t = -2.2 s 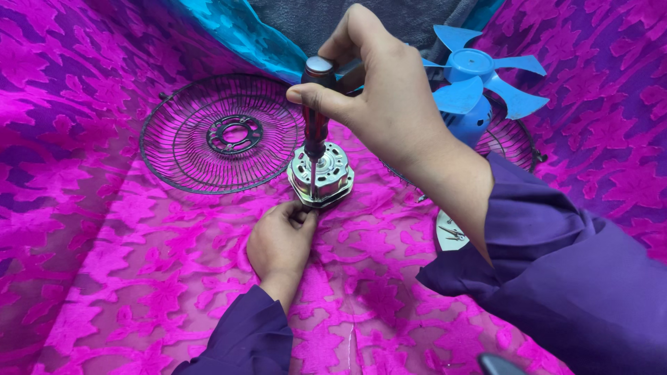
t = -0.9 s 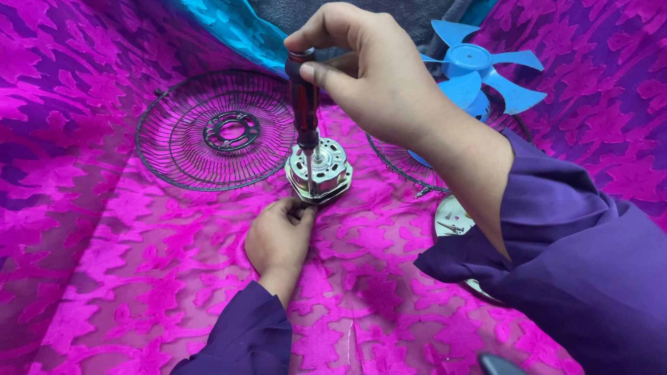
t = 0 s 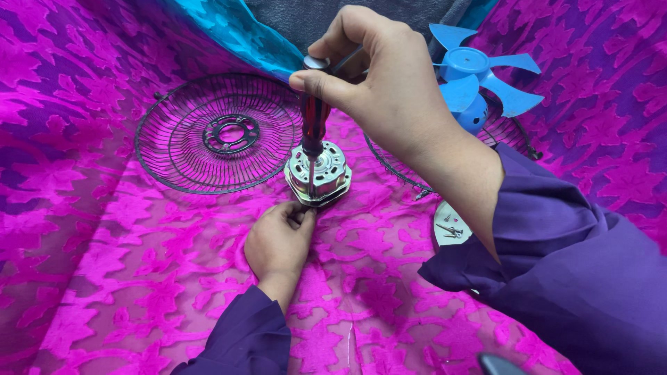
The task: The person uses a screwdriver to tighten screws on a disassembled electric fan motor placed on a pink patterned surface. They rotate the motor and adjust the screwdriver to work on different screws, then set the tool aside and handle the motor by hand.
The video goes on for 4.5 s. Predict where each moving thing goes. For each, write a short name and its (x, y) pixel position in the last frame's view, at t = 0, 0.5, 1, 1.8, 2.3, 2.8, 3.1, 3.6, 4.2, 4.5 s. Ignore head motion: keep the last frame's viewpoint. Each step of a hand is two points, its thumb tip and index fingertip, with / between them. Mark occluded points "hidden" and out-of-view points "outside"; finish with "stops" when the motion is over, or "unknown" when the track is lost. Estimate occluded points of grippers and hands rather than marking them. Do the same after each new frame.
red and black screwdriver: (314, 127) (318, 131) (308, 127) (310, 135) (308, 133) (297, 142) (304, 139) (293, 135) (286, 131) (296, 128)
left hand: (312, 214)/(302, 211) (311, 214)/(302, 211) (311, 213)/(301, 213) (300, 206)/(310, 209) (298, 206)/(309, 208) (299, 204)/(309, 209) (300, 202)/(309, 214) (299, 206)/(311, 217) (305, 201)/(316, 210) (316, 206)/(320, 208)
right hand: (297, 84)/(323, 62) (288, 91)/(339, 62) (304, 90)/(308, 58) (297, 121)/(318, 67) (295, 118)/(314, 63) (279, 136)/(292, 80) (293, 128)/(309, 73) (274, 138)/(284, 80) (273, 132)/(283, 96) (278, 115)/(301, 81)

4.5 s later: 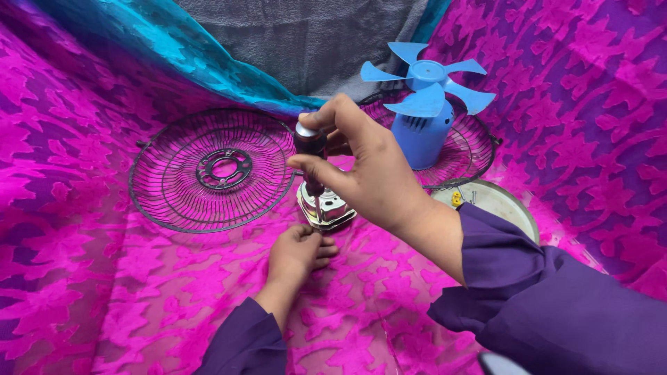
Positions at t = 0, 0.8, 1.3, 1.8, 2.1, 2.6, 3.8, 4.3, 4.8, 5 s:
red and black screwdriver: (313, 172) (311, 169) (319, 172) (322, 184) (326, 187) (337, 188) (345, 177) (369, 166) (420, 207) (431, 223)
left hand: (320, 229)/(323, 230) (319, 239)/(310, 242) (323, 240)/(311, 238) (327, 254)/(291, 203) (325, 250)/(296, 210) (317, 248)/(299, 214) (360, 292)/(347, 248) (348, 277)/(322, 240) (349, 272)/(317, 238) (350, 271)/(325, 240)
right hand: (293, 163)/(311, 127) (309, 148)/(323, 116) (302, 150)/(332, 115) (320, 155)/(325, 125) (322, 159)/(327, 126) (322, 163)/(322, 129) (344, 154)/(353, 114) (372, 170)/(398, 111) (444, 207)/(481, 183) (460, 215)/(472, 209)

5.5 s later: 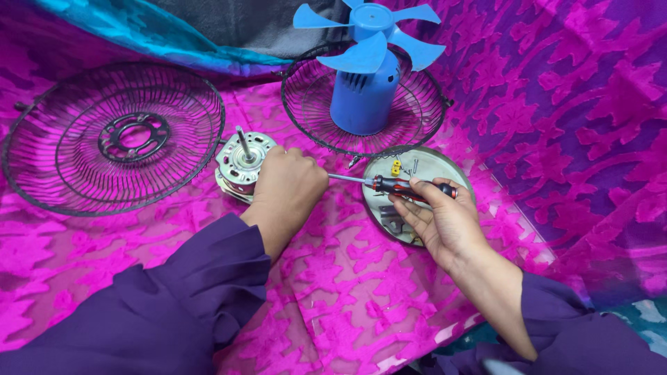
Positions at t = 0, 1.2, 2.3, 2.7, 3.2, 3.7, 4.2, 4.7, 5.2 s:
red and black screwdriver: (388, 184) (387, 181) (334, 175) (334, 172) (330, 170) (294, 147) (238, 136) (221, 132) (222, 132)
silver fan motor: (249, 167) (249, 167) (258, 174) (258, 171) (260, 169) (257, 174) (263, 168) (269, 176) (270, 177)
left hand: (307, 184)/(304, 187) (309, 183)/(311, 181) (264, 212)/(267, 216) (256, 206)/(260, 207) (250, 205)/(255, 205) (258, 211)/(261, 209) (237, 199)/(243, 196) (241, 210)/(246, 207) (247, 206)/(248, 201)
right hand: (416, 182)/(432, 179) (415, 179)/(428, 179) (353, 162)/(389, 128) (350, 160)/(389, 126) (346, 161)/(384, 129) (290, 145)/(323, 84) (229, 152)/(235, 65) (214, 141)/(212, 50) (213, 141)/(219, 48)

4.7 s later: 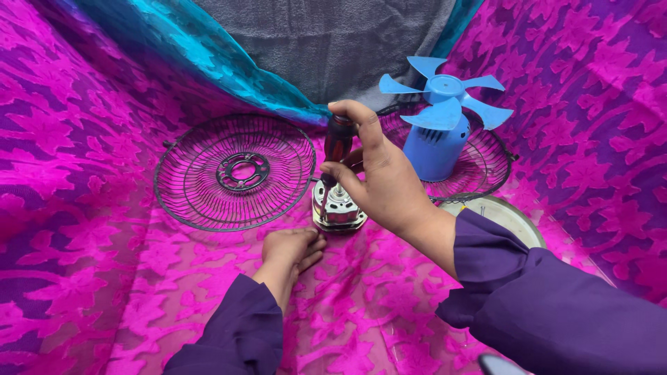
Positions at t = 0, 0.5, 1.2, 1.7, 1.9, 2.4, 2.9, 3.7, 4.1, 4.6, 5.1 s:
left hand: (313, 232)/(317, 230) (319, 229)/(319, 224) (313, 228)/(314, 227) (312, 230)/(312, 225) (312, 230)/(313, 224) (314, 229)/(312, 225) (317, 236)/(314, 229) (315, 235)/(303, 229) (309, 227)/(311, 225) (310, 232)/(309, 231) (318, 237)/(317, 235)
right hand: (324, 170)/(340, 106) (323, 170)/(343, 105) (327, 167)/(352, 103) (329, 166)/(355, 106) (329, 167)/(354, 106) (332, 137)/(329, 108) (334, 138)/(337, 112) (333, 134)/(336, 106) (336, 140)/(341, 103) (342, 142)/(345, 108) (343, 141)/(347, 105)

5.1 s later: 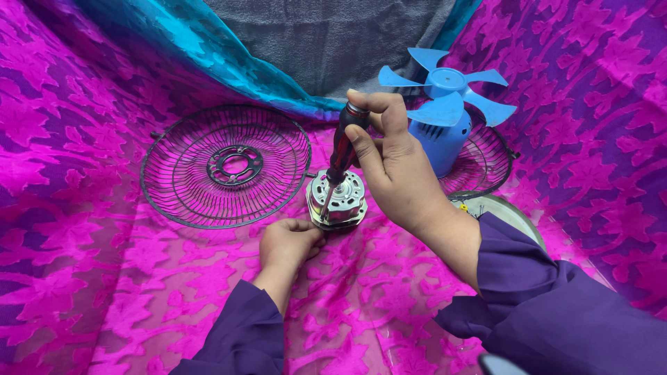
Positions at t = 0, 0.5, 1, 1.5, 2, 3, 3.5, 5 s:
left hand: (319, 232)/(317, 230) (317, 226)/(313, 221) (318, 227)/(312, 221) (320, 226)/(312, 222) (321, 228)/(312, 222) (320, 229)/(309, 223) (321, 228)/(309, 224) (321, 228)/(301, 198)
right hand: (351, 133)/(356, 95) (351, 131)/(357, 94) (349, 130)/(354, 90) (322, 136)/(350, 103) (332, 110)/(340, 93) (333, 121)/(358, 109) (329, 125)/(353, 110) (337, 162)/(366, 90)

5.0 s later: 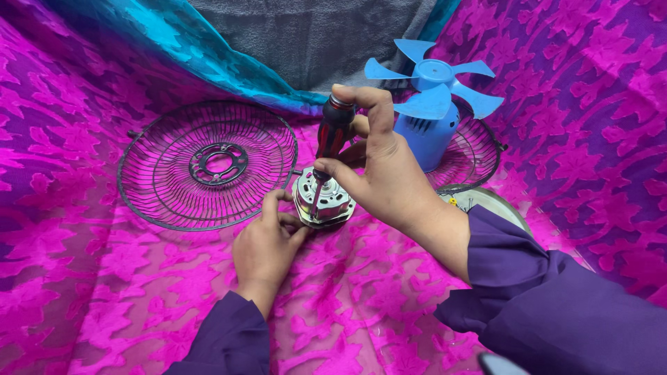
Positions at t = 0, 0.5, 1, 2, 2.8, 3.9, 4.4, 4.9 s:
red and black screwdriver: (327, 153) (333, 153) (330, 152) (332, 153) (332, 153) (325, 158) (343, 157) (349, 155)
left hand: (309, 229)/(288, 200) (310, 229)/(294, 216) (302, 227)/(302, 221) (305, 230)/(290, 218) (301, 230)/(292, 216) (308, 232)/(304, 225) (314, 232)/(309, 224) (322, 236)/(305, 228)
right hand: (322, 163)/(347, 90) (327, 161)/(357, 90) (325, 160)/(354, 89) (326, 162)/(356, 94) (326, 160)/(359, 92) (321, 166)/(342, 92) (336, 163)/(370, 96) (342, 157)/(379, 93)

